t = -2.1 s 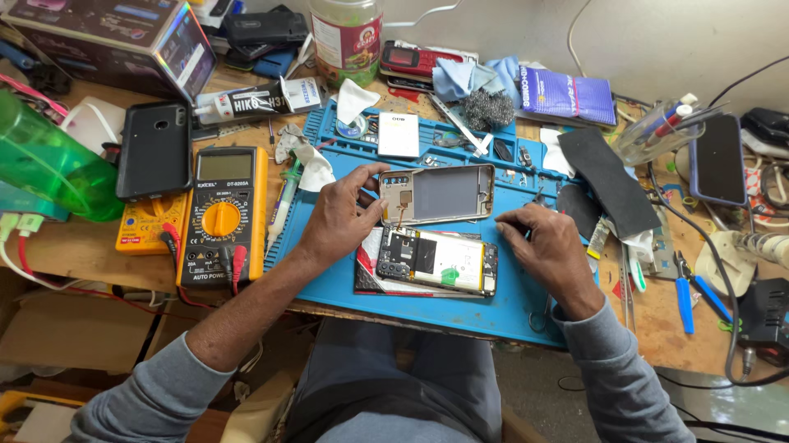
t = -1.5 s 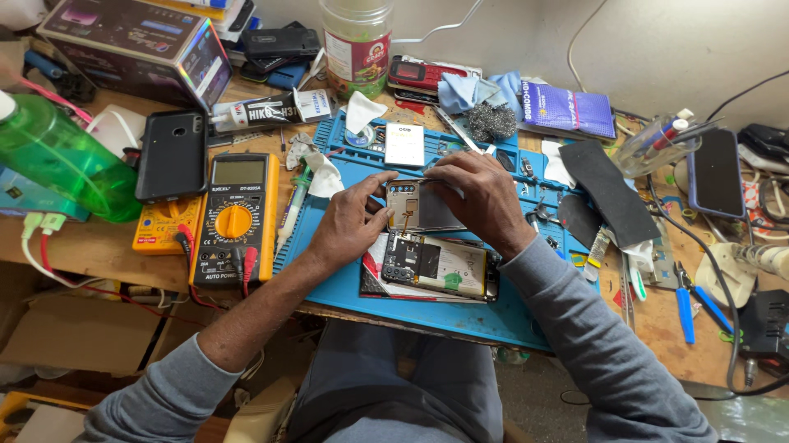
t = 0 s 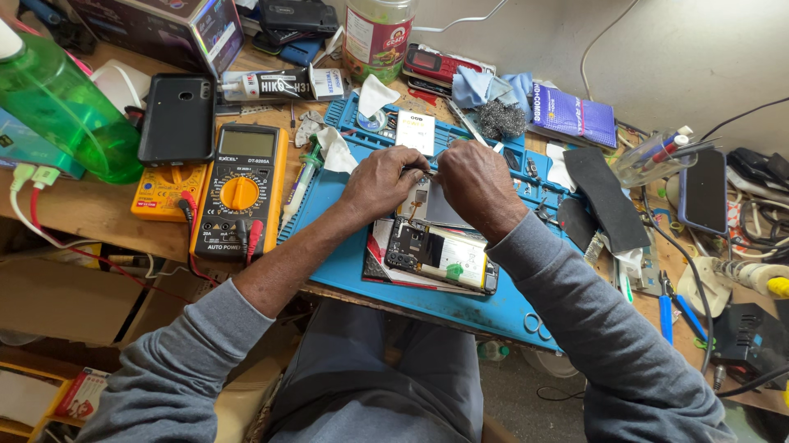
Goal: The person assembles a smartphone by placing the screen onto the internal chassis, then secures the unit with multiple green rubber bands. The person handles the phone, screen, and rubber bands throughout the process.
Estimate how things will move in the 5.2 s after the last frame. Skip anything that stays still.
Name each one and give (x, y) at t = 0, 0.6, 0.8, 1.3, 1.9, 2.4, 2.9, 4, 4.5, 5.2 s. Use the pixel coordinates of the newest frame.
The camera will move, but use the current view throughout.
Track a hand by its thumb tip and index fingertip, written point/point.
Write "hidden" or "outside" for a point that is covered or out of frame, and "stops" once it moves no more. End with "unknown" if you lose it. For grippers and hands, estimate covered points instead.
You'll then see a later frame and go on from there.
phone screen assembly with black printed film: (441, 257) (441, 257) (441, 257) (434, 256) (440, 238) (435, 258) (423, 267) (423, 275) stops
gold phone back housing: (441, 202) (440, 204) (442, 201) (446, 206) (447, 206) (451, 213) (442, 221) (438, 222) (433, 226) (423, 228)
left hand: (422, 175)/(423, 171) (425, 174)/(420, 173) (426, 173)/(423, 169) (422, 177)/(419, 175) (424, 176)/(424, 173) (425, 187)/(426, 183) (411, 205)/(411, 200) (395, 213)/(392, 207) (393, 211)/(392, 206) (400, 208)/(402, 206)
right hand: (441, 176)/(452, 176) (441, 178)/(443, 177) (435, 177)/(440, 172) (450, 289)/(446, 244) (466, 251)/(454, 229) (447, 259)/(436, 253) (440, 265)/(445, 246) (502, 227)/(499, 220) (484, 196)/(489, 195) (434, 212)/(427, 202)

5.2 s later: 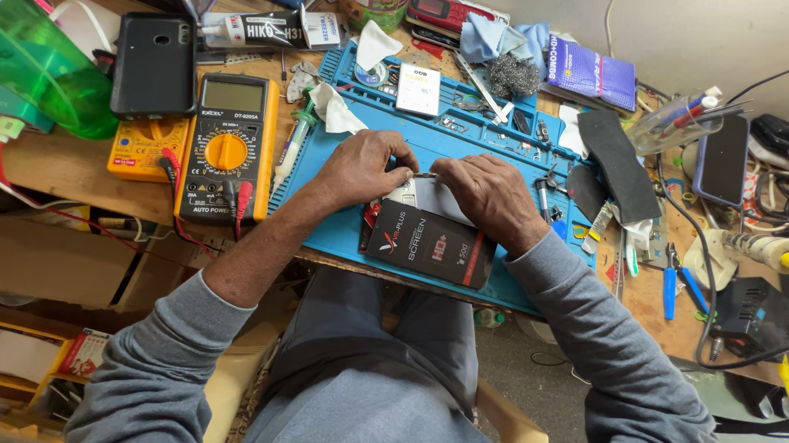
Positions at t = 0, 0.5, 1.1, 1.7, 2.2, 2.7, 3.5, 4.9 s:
left hand: (409, 175)/(411, 172) (406, 174)/(413, 172) (406, 173)/(412, 172) (407, 172)/(414, 169) (422, 171)/(420, 170) (424, 174)/(425, 172) (400, 179)/(399, 158) (402, 273)/(420, 219)
right hand: (447, 180)/(440, 168) (435, 176)/(435, 153) (435, 175)/(434, 157) (435, 293)/(438, 228) (435, 285)/(438, 229) (434, 285)/(435, 228) (442, 271)/(433, 218) (467, 288)/(484, 217)

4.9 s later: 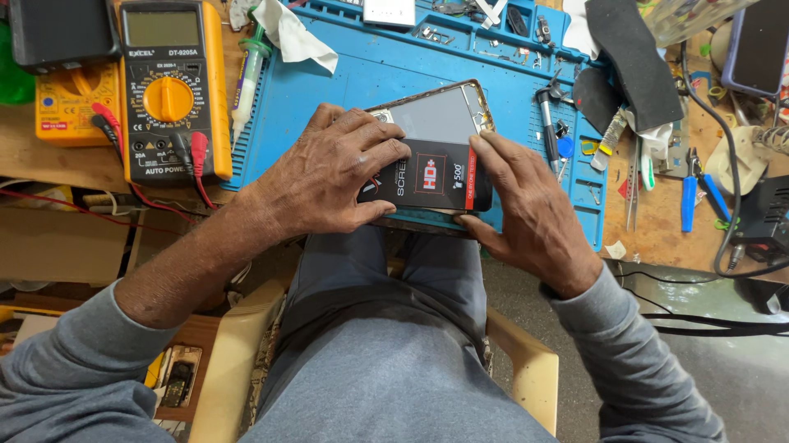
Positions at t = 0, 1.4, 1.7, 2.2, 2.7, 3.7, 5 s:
phone screen assembly with black printed film: (419, 175) (427, 188) (430, 172) (424, 161) (428, 160) (430, 136) (431, 139)
gold phone back housing: (427, 119) (427, 119) (441, 119) (433, 111) (427, 115) (431, 140) (431, 142)
left hand: (387, 216)/(402, 152) (418, 186)/(415, 156) (422, 157)/(418, 141) (428, 137)/(424, 135) (388, 91)/(395, 75) (394, 171)/(381, 90) (403, 182)/(384, 122)
right hand: (462, 226)/(476, 141) (468, 196)/(474, 155) (481, 173)/(466, 168) (484, 163)/(476, 152) (485, 158)/(482, 122) (488, 123)/(486, 96) (467, 126)/(475, 86)

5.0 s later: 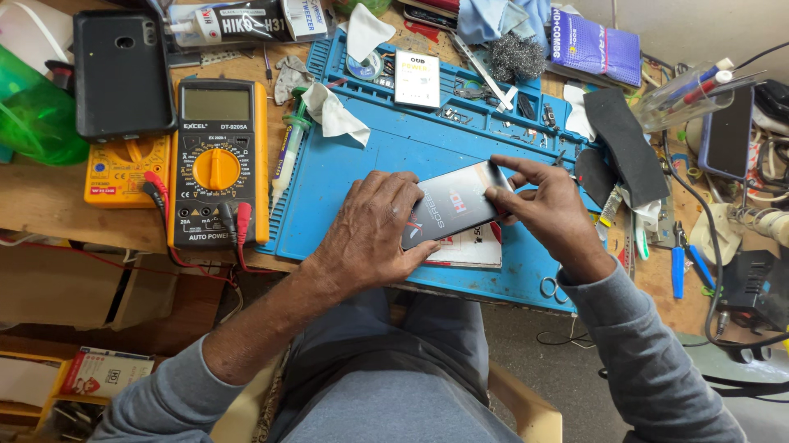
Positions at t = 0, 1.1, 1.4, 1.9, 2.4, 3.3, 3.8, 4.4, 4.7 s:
phone screen assembly with black printed film: (451, 203) (440, 220) (438, 224) (433, 225) (436, 221) (440, 220) (426, 236) (427, 262) (432, 249)
gold phone back housing: (451, 206) (440, 217) hidden hidden hidden hidden hidden hidden hidden
left hand: (432, 248)/(418, 195) (401, 258)/(415, 200) (394, 256)/(415, 197) (389, 261)/(409, 202) (398, 253)/(403, 197) (410, 209)/(370, 161) (427, 244)/(405, 206) (426, 242)/(411, 198) (427, 223)/(430, 206)
right hand: (488, 196)/(493, 158) (480, 264)/(482, 209) (472, 273)/(480, 224) (469, 268)/(477, 221) (473, 264)/(476, 216) (466, 268)/(486, 228) (439, 305)/(476, 273) (426, 368)/(452, 280) (442, 320)/(459, 273)

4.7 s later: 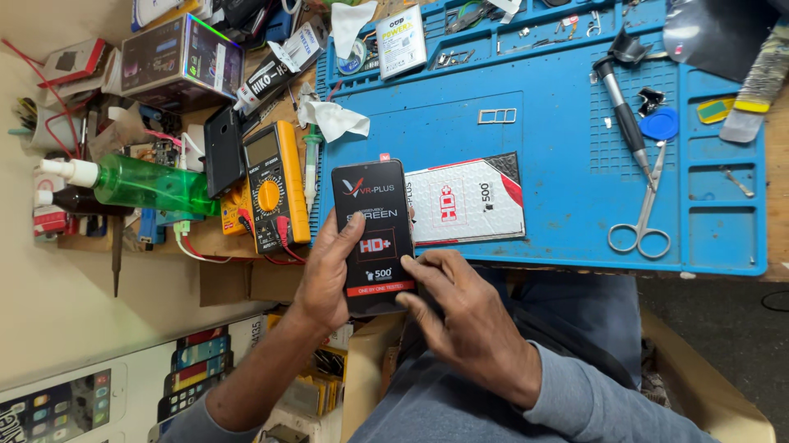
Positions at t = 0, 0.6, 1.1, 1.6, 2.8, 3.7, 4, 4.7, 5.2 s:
phone screen assembly with black printed film: (374, 236) (376, 240) (372, 248) (388, 249) (390, 218) (422, 175) (436, 187) (399, 191) (412, 195)
gold phone back housing: hidden hidden hidden hidden (394, 212) (419, 163) (434, 177) (392, 167) (408, 183)
left hand: (358, 215)/(378, 194) (363, 217)/(381, 200) (358, 217)/(380, 204) (369, 217)/(392, 203) (340, 149)/(353, 137) (359, 185)/(338, 169) (386, 197)/(379, 185) (390, 168)/(396, 142) (400, 192)/(403, 175)
right hand: (403, 302)/(407, 254) (410, 271)/(410, 238) (431, 255)/(424, 232) (409, 252)/(418, 268) (431, 253)/(439, 236) (496, 180)/(499, 164) (505, 192)/(499, 179) (416, 178)/(414, 141) (426, 202)/(441, 189)

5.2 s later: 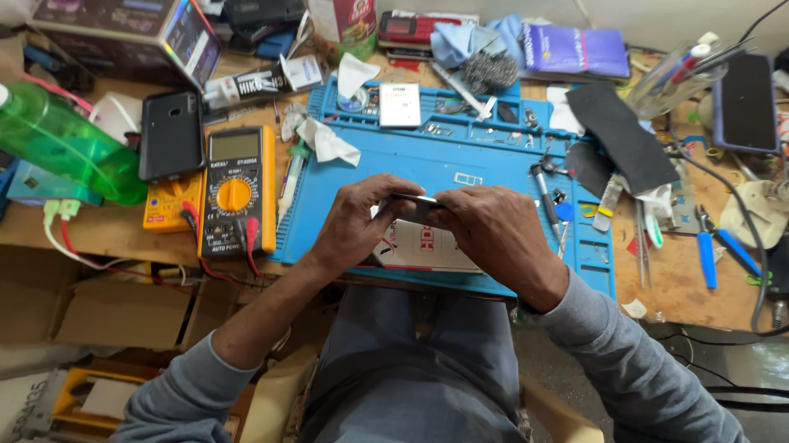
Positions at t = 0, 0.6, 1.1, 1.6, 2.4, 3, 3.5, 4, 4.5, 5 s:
phone screen assembly with black printed film: (419, 210) (440, 216) (444, 214) (458, 217) (436, 211) (430, 218) stops
gold phone back housing: (419, 201) (443, 205) (448, 206) (462, 209) (439, 205) (432, 206) (429, 201) stops
left hand: (405, 207)/(416, 193) (422, 207)/(430, 192) (416, 209)/(420, 198) (432, 215)/(446, 202) (387, 163)/(387, 156) (418, 207)/(419, 199) stops
right hand: (435, 216)/(444, 211) (459, 224)/(462, 196) (479, 226)/(482, 208) (480, 226)/(484, 199) (453, 225)/(453, 198) (444, 219)/(449, 196) (448, 220)/(447, 202) (444, 210)/(439, 196) (439, 210)/(438, 196) (438, 211)/(440, 197)

